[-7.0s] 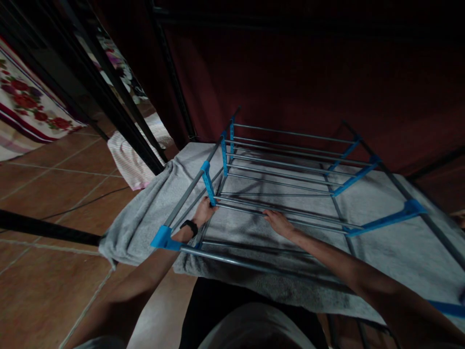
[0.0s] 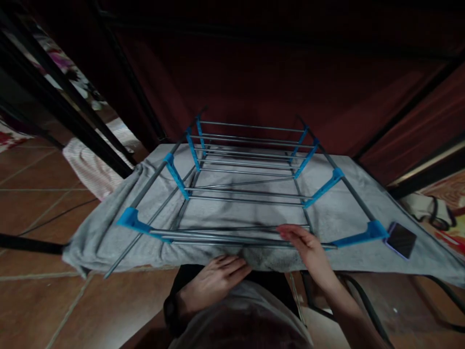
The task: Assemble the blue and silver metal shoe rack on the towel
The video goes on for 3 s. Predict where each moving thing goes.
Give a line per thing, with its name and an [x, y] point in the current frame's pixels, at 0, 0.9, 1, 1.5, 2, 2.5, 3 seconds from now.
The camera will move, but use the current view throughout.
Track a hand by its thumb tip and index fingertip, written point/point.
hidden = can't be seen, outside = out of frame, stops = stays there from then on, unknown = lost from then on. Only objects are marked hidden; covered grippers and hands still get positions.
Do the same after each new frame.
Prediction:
left hand: [236, 276]/[252, 270] [228, 253]/[240, 243] [226, 252]/[240, 243] [225, 252]/[238, 243] [164, 254]/[166, 246] [172, 246]/[175, 245] [174, 247]/[177, 244]
right hand: [285, 234]/[278, 232] [275, 263]/[265, 252] [270, 264]/[261, 251] [247, 250]/[239, 242] [249, 251]/[242, 246] [250, 251]/[244, 246] [251, 250]/[246, 248]

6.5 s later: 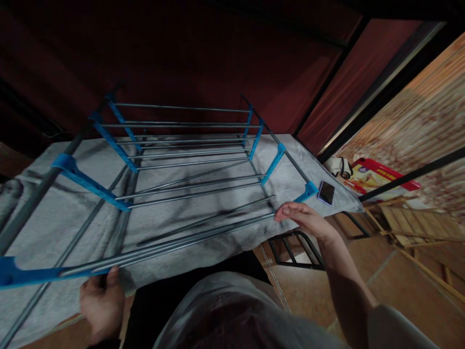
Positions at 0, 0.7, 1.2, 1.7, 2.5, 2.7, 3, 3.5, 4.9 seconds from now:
right hand: [279, 211]/[273, 217] [281, 223]/[277, 220] [281, 223]/[278, 221] [281, 225]/[281, 224] [280, 223]/[278, 216] [282, 219]/[281, 211] [280, 213]/[281, 207] [282, 211]/[282, 205] [290, 205]/[287, 200]

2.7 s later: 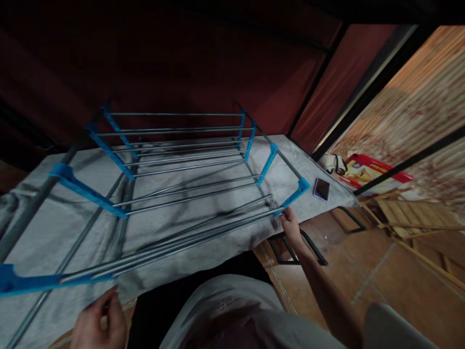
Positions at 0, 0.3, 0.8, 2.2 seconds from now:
left hand: [122, 301]/[116, 287] [203, 251]/[218, 233] [239, 222]/[248, 216] [240, 219]/[250, 211]
right hand: [279, 217]/[278, 210] [277, 211]/[278, 206] [279, 209]/[279, 203] [286, 202]/[283, 197]

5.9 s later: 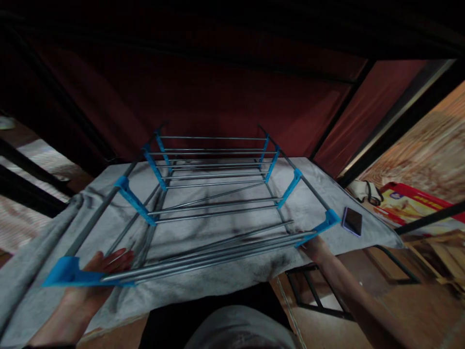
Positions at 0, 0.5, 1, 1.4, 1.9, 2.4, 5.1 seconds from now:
loose silver metal rod: [217, 196] [217, 196] [217, 196] [217, 196] [215, 195] [218, 196] [197, 202]
left hand: [101, 257]/[112, 255] [119, 280]/[118, 275] [126, 286]/[128, 280] [131, 291]/[135, 283] [129, 294]/[135, 283] [130, 295]/[136, 282] unknown
right hand: [305, 231]/[306, 235] [256, 279]/[252, 278] [250, 196]/[247, 195] [241, 187]/[238, 187] [208, 201]/[204, 203] [209, 202]/[205, 203] [197, 200]/[192, 200]

